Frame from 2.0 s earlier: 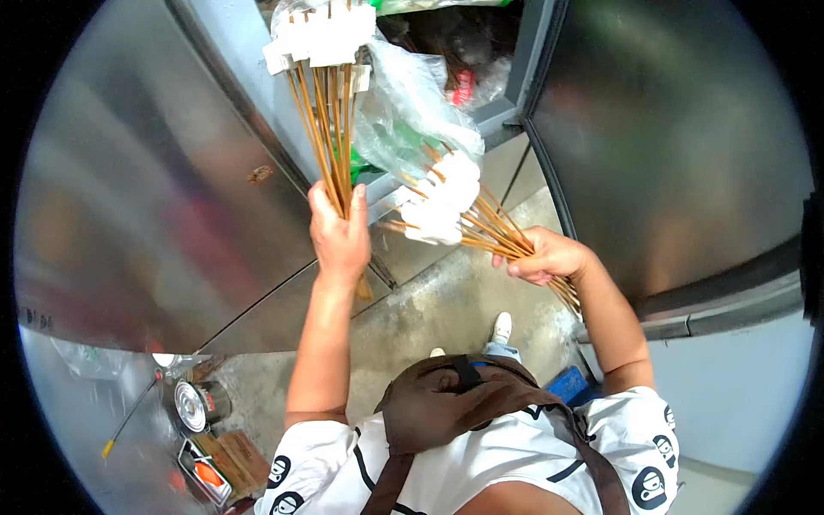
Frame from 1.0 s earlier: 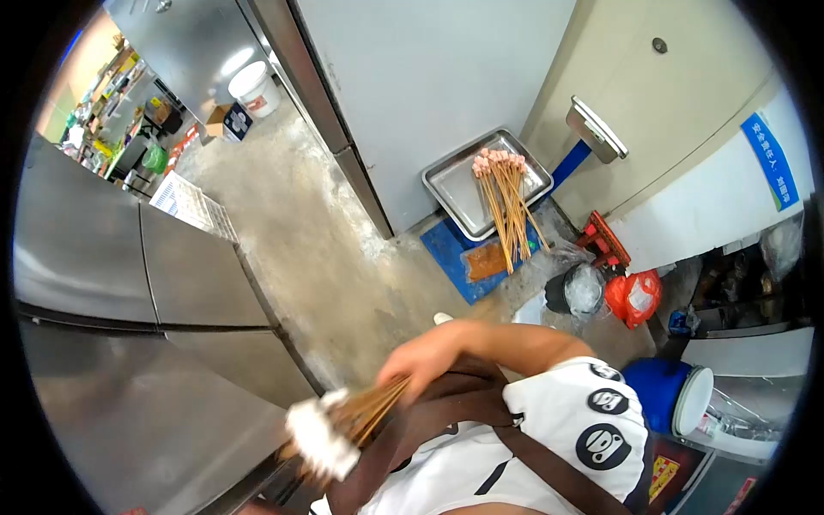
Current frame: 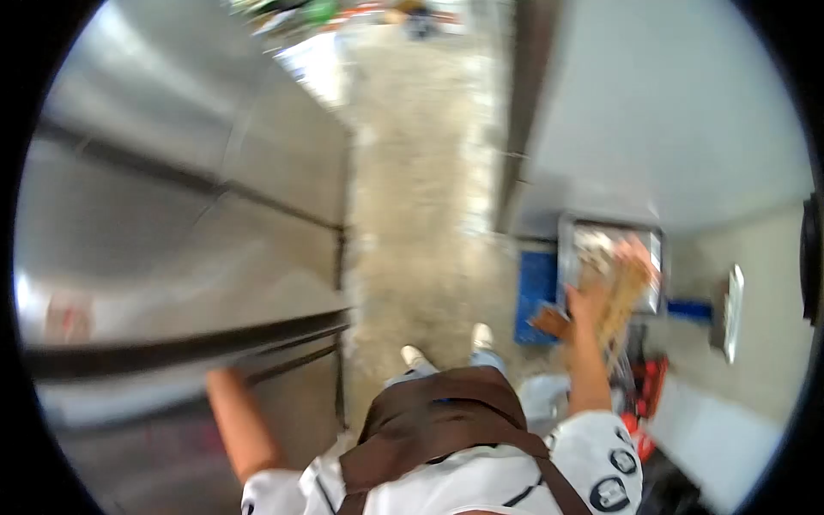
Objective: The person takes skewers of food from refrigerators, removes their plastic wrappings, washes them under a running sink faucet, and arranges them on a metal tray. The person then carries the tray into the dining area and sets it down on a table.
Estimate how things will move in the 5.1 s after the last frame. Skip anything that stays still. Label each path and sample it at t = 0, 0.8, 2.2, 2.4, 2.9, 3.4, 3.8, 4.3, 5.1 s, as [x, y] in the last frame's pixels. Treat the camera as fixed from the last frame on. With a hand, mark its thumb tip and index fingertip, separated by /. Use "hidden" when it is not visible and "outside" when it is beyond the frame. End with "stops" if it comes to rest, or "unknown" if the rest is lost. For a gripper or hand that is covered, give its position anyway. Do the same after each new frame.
small bunch of white food skewers: [592, 268] [396, 459] hidden hidden hidden hidden hidden hidden hidden
banded bundle of white food skewers: hidden [114, 361] [200, 314] [187, 314] [171, 300] [155, 334] [172, 338] [175, 348] [152, 354]
clear plastic bag: hidden [97, 344] [151, 303] [170, 293] [146, 309] [138, 326] [157, 325] [154, 343] [141, 348]
steel refrigerator door: hidden [107, 169] [109, 272] stops
left hand: [202, 307]/[205, 306] [135, 364]/[134, 361] [218, 343]/[215, 337] [208, 337]/[202, 332] [199, 327]/[196, 320] [171, 342]/[166, 331] [193, 352]/[193, 342] [197, 372]/[195, 366] [178, 355]/[166, 348]
right hand: [567, 287]/[597, 280] [228, 296]/[227, 277] [143, 309]/[135, 305] [126, 295]/[126, 279] [152, 328]/[156, 313] [169, 351]/[154, 333] [182, 317]/[178, 301] [182, 341]/[170, 340] [169, 354]/[159, 358]

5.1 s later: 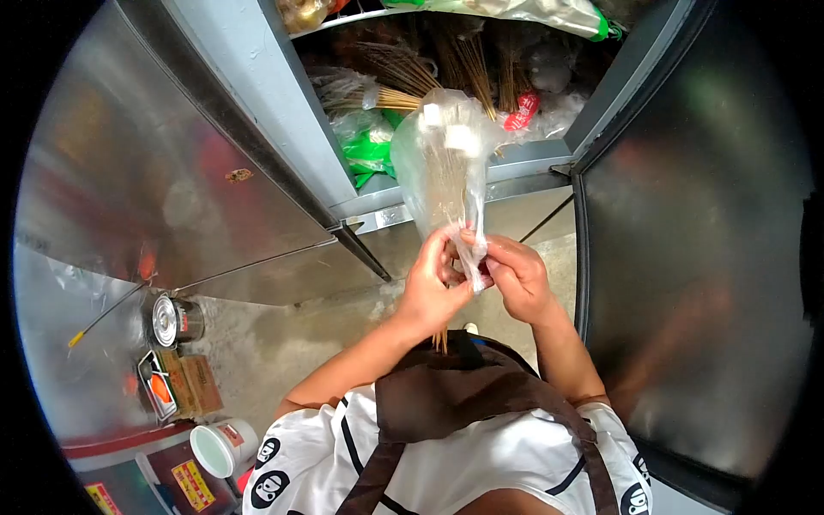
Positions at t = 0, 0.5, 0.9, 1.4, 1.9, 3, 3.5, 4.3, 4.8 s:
banded bundle of white food skewers: [445, 193] [449, 195] [439, 207] [428, 207] [425, 194] [408, 205] [404, 207] [391, 213] [388, 147]
clear plastic bag: [443, 157] [446, 157] [436, 157] [420, 151] [412, 145] [387, 149] [386, 149] [374, 159] [323, 73]
left hand: [486, 278]/[469, 227] [469, 276]/[471, 269] [395, 251]/[394, 256] [397, 213]/[399, 185] [444, 226]/[442, 209] [410, 205]/[400, 199] [404, 217]/[396, 210] [421, 275]/[428, 276] [512, 228]/[505, 212]
right hand: [488, 266]/[470, 239] [462, 255]/[457, 246] [488, 203]/[482, 202] [482, 203]/[476, 203] [452, 222]/[450, 205] [432, 199]/[423, 171] [423, 201]/[414, 174] [416, 287]/[431, 228] [497, 270]/[506, 225]

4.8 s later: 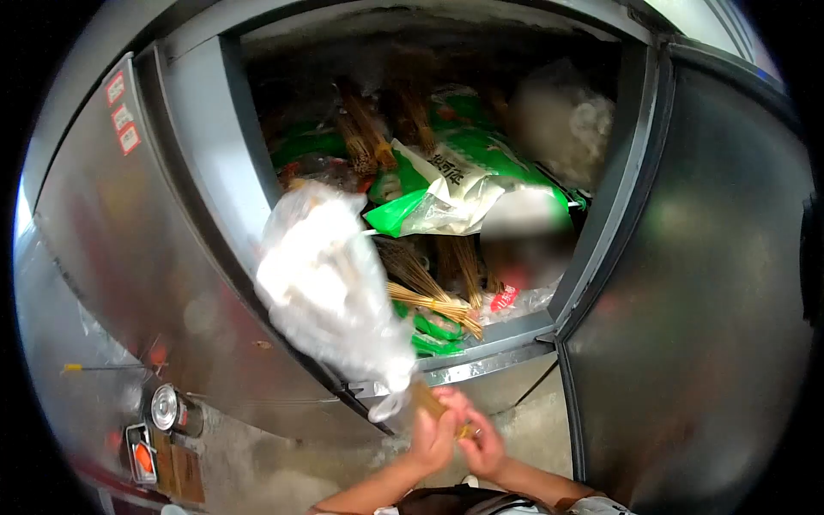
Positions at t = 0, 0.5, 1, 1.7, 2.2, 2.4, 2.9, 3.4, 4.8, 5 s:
banded bundle of white food skewers: [373, 348] [503, 131] hidden hidden hidden hidden hidden hidden hidden hidden
clear plastic bag: [328, 283] [466, 90] hidden hidden hidden hidden hidden hidden hidden hidden
steel refrigerator door with red labels: [142, 264] [142, 264] [134, 239] [155, 409] [112, 454] [111, 452] [104, 425] [103, 416] hidden hidden
left hand: [459, 414]/[457, 402] [293, 349]/[252, 333] [264, 331]/[214, 316] [241, 451]/[195, 449] outside unknown
right hand: [458, 441]/[467, 406] [545, 201]/[528, 199] [499, 134]/[499, 121] [530, 137]/[538, 129] [533, 135]/[550, 129] [477, 132]/[515, 105] [292, 331]/[299, 308] [310, 413]/[320, 400] [578, 346]/[582, 329] [585, 326]/[588, 312]

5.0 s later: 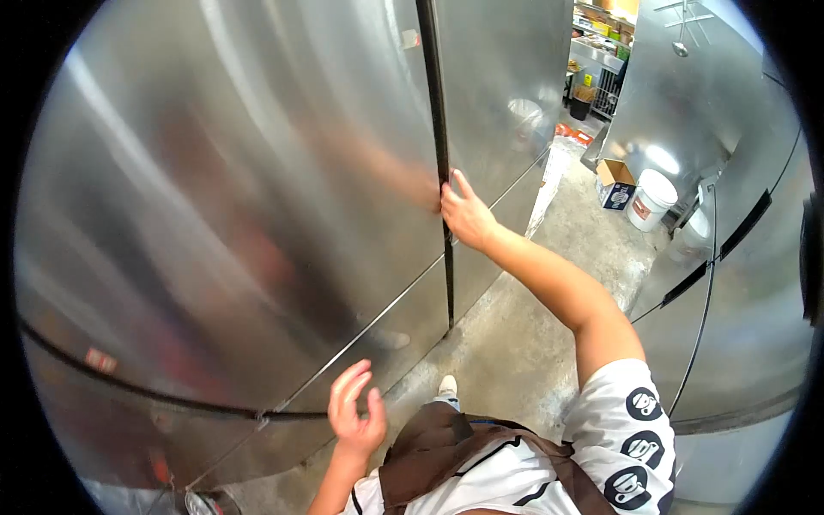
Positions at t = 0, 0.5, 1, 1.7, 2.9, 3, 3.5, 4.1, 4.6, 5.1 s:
steel refrigerator door: [502, 97] [587, 66] [661, 75] [629, 43] stops
bundle of dark food skewers: hidden hidden hidden outside outside outside outside [518, 5] [532, 38] [554, 83]
clear plastic bag: hidden hidden outside outside outside outside outside [563, 22] [582, 49] [591, 55]
small bag of red meat: hidden hidden outside outside outside outside [444, 31] outside outside outside
left hand: [371, 389]/[367, 375] [534, 171]/[495, 122] [641, 178]/[646, 151] [500, 105]/[493, 86] [524, 111]/[517, 96] [515, 103]/[505, 81] [469, 43]/[456, 22] outside [486, 24]/outside [527, 105]/[518, 86]
right hand: [452, 222]/[449, 205] [527, 264]/[526, 257] [608, 188]/[605, 183] outside outside outside [537, 18]/outside [585, 45]/[591, 27] [604, 65]/[601, 51] [632, 48]/[607, 42]

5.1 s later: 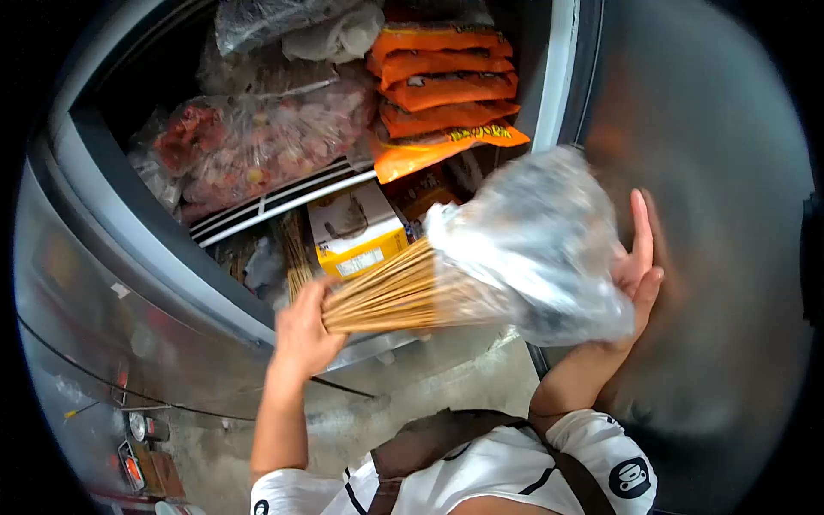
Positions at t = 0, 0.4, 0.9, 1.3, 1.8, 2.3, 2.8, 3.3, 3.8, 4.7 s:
bundle of dark food skewers: [438, 277] [367, 314] [276, 398] [202, 468] outside outside outside hidden hidden hidden
clear plastic bag: [534, 251] [358, 259] [229, 343] [147, 445] [150, 503] [134, 510] hidden hidden hidden hidden
left hand: [346, 316]/[336, 285] [392, 402]/[399, 399] [330, 472]/[353, 446] [262, 510]/[276, 500] outside outside outside outside unknown
right hand: [666, 266]/[632, 201] [520, 278]/[505, 264] [339, 444]/[313, 414] [188, 474]/[167, 442] [177, 509]/[155, 499] [140, 504]/[133, 497] outside unknown

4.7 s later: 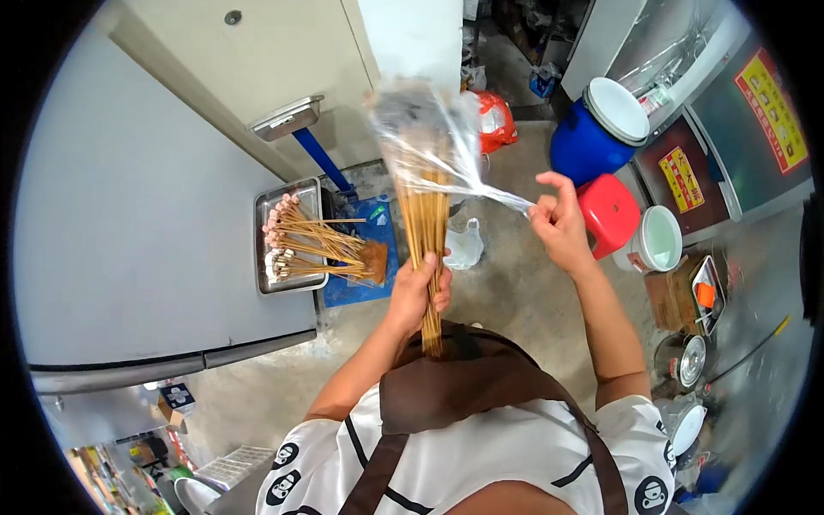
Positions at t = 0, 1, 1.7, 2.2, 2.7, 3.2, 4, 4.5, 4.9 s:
bundle of dark food skewers: [424, 212] [437, 219] [442, 234] [436, 243] [444, 271] [413, 217] [428, 266] [429, 263] [294, 251]
clear plastic bag: [427, 139] [476, 159] [465, 197] [475, 199] [518, 209] [456, 115] [490, 119] [482, 114] [477, 239]
left hand: [430, 251]/[447, 255] [415, 268]/[399, 251] [427, 289]/[424, 281] [427, 296]/[425, 290] [411, 326]/[411, 323] [411, 277]/[412, 281] [378, 328]/[413, 335] [393, 348]/[421, 333] [325, 284]/[324, 282]
right hand: [533, 213]/[539, 182] [537, 121]/[561, 73] [504, 205]/[526, 160] [509, 190]/[521, 160] [541, 165]/[552, 151] [460, 154]/[508, 128] [536, 81]/[528, 75] [509, 116]/[505, 103] [498, 223]/[493, 219]

